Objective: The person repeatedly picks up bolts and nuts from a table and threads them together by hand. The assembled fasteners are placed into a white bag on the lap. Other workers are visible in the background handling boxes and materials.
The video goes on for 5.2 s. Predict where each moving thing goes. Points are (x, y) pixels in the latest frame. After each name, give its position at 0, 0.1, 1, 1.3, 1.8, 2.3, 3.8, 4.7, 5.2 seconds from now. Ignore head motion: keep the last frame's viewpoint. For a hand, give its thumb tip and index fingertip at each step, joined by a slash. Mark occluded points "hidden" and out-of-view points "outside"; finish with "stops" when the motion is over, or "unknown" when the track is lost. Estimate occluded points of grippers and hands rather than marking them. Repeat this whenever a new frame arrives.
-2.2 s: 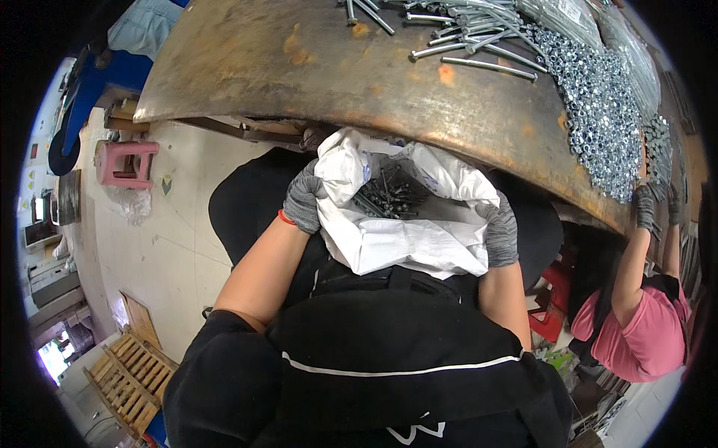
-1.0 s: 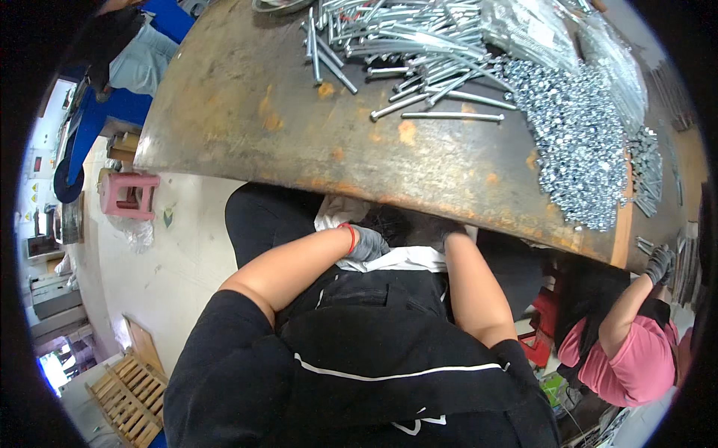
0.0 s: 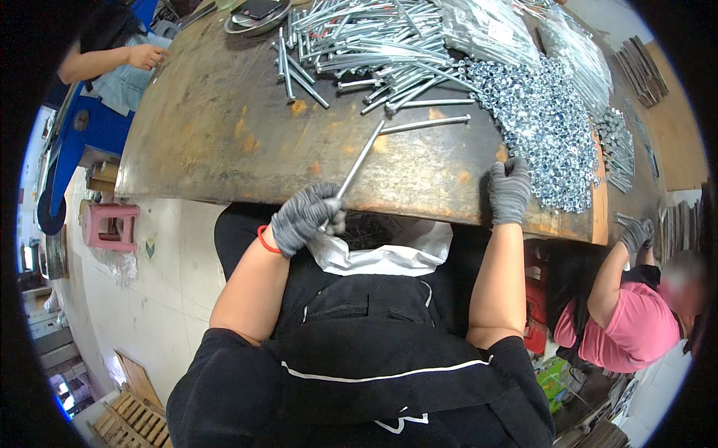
long steel bolt: (356, 170) (351, 177) (379, 257) (397, 255) (394, 256) (378, 227) hidden hidden hidden
long steel bolt: (425, 123) (425, 123) (425, 123) (425, 123) (425, 123) (425, 123) (392, 255) (406, 249) (420, 239)
small steel nut: hidden hidden (410, 250) (430, 252) (419, 258) hidden hidden hidden hidden
small steel nut: hidden hidden hidden hidden hidden hidden (413, 253) (428, 246) hidden
left hand: (337, 208)/(345, 207) (346, 219)/(357, 203) (373, 264)/(379, 262) (387, 264)/(390, 252) (388, 259)/(389, 250) (377, 238)/(376, 223) (388, 267)/(401, 252) (411, 263)/(419, 246) (417, 257)/(420, 242)
right hand: (497, 164)/(506, 159) (486, 168)/(491, 159) (413, 261)/(410, 241) (428, 236)/(423, 241) (421, 253)/(421, 244) (421, 236)/(429, 227) (411, 267)/(414, 249) (456, 237)/(403, 207) (435, 234)/(431, 229)

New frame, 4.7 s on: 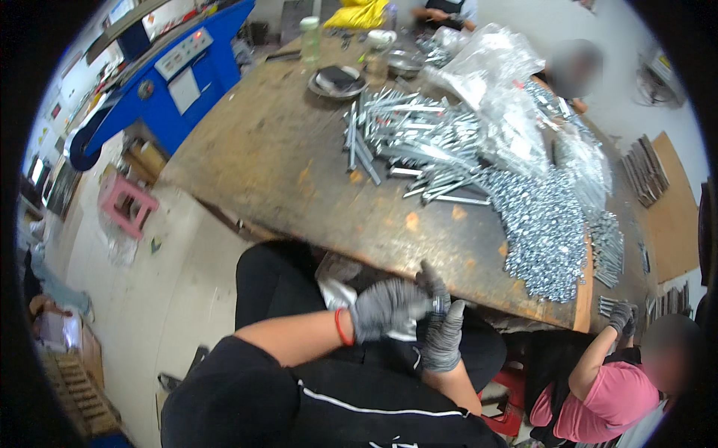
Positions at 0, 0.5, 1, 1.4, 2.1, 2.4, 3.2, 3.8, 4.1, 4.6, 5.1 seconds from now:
long steel bolt: (352, 138) (352, 138) (352, 138) (345, 169) (329, 245) (314, 251) (322, 257) (329, 262) (349, 275) (357, 277) hidden
left hand: (421, 317)/(429, 307) (422, 319)/(427, 309) (400, 236)/(398, 230) (351, 149)/(346, 151) (339, 254)/(344, 241) (313, 268)/(317, 263) (327, 269)/(332, 261) (328, 279)/(329, 284) (340, 293)/(336, 295) (354, 292)/(348, 259) (358, 308)/(358, 285)
right hand: (462, 296)/(425, 272) (440, 303)/(437, 301) (492, 306)/(497, 301) (500, 264)/(507, 263) (385, 239)/(388, 231) (339, 234)/(340, 225) (347, 221)/(352, 220) (347, 246)/(347, 236) (373, 261)/(375, 257) (412, 249)/(411, 251) (401, 268)/(404, 269)

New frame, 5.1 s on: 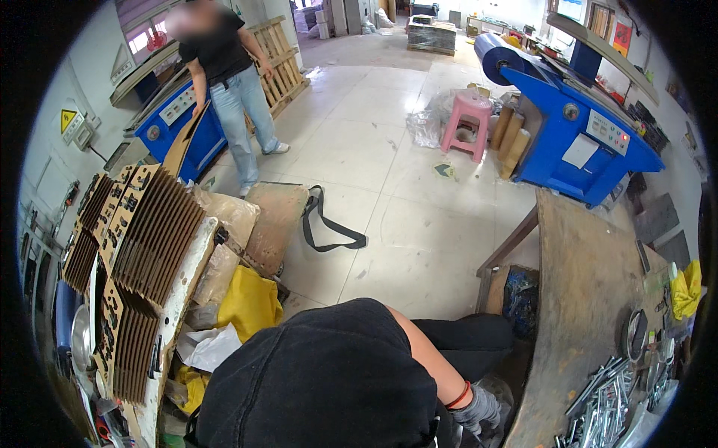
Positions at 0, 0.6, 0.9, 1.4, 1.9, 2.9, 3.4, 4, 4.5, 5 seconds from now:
long steel bolt: hidden hidden (610, 383) (598, 395) outside outside hidden hidden hidden hidden
long steel bolt: hidden hidden hidden hidden hidden hidden hidden (555, 439) outside (569, 416)
left hand: (473, 433)/(489, 426) (474, 425)/(486, 424) (548, 403)/(556, 401) (565, 400)/(568, 402) outside outside (454, 447)/outside (551, 443)/(558, 430) (542, 442)/(546, 432) (572, 414)/(576, 412)

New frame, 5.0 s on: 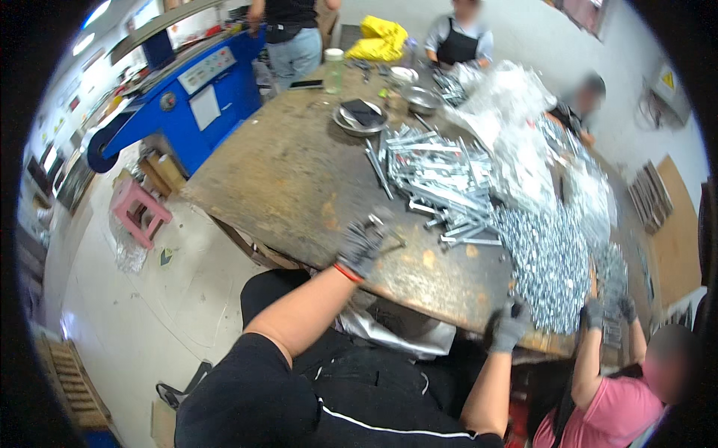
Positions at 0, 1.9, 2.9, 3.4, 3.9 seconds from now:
long steel bolt: (386, 228) (403, 284) hidden hidden hidden
small steel nut: (516, 309) (421, 273) hidden hidden hidden
left hand: (384, 225)/(384, 219) (405, 305)/(410, 292) (415, 331)/(411, 327) (390, 350)/(388, 350) (450, 249)/(439, 237)
right hand: (507, 300)/(514, 298) (433, 348)/(438, 308) (448, 346)/(450, 344) (496, 318)/(509, 312) (501, 293)/(507, 295)

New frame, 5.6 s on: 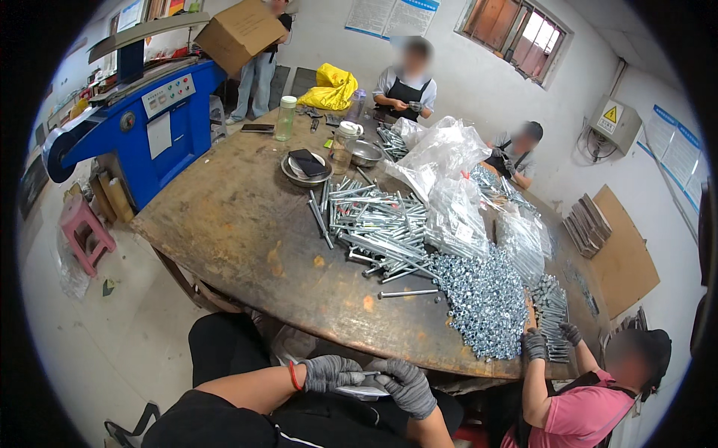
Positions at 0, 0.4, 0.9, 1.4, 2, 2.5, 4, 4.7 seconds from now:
long steel bolt: hidden hidden hidden hidden hidden (370, 271) (350, 355) (359, 380)
small steel nut: hidden hidden hidden hidden hidden hidden (391, 355) (375, 377)
left hand: (361, 379)/(361, 379) (369, 380)/(374, 375) (367, 378)/(365, 382) (355, 372)/(351, 368) (366, 312)/(366, 308) (371, 277)/(360, 270) (348, 364)/(355, 359) (352, 381)/(356, 387)
right hand: (377, 376)/(376, 367) (399, 356)/(371, 348) (377, 368)/(377, 362) (382, 372)/(387, 367) (443, 322)/(457, 323) (442, 323)/(448, 321) (388, 360)/(390, 351) (376, 381)/(374, 369)

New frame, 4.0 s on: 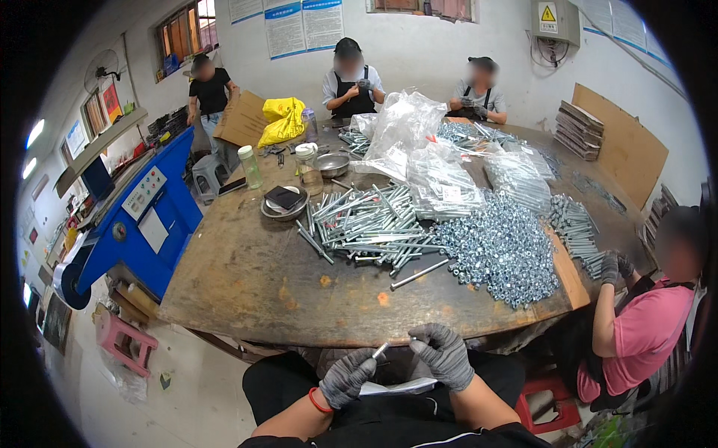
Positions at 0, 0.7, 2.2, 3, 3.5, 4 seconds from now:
long steel bolt: (376, 355) (393, 375) (403, 385) (379, 370) hidden hidden
small steel nut: (413, 342) (405, 368) (419, 380) (417, 371) hidden hidden
left hand: (376, 364)/(383, 357) (387, 378)/(395, 383) (402, 392)/(408, 387) (400, 377)/(398, 371) (433, 339)/(431, 331) (414, 287)/(414, 288)
right hand: (411, 348)/(411, 338) (407, 371)/(402, 360) (419, 384)/(418, 373) (418, 364)/(419, 380) (477, 302)/(485, 296) (485, 290)/(489, 287)

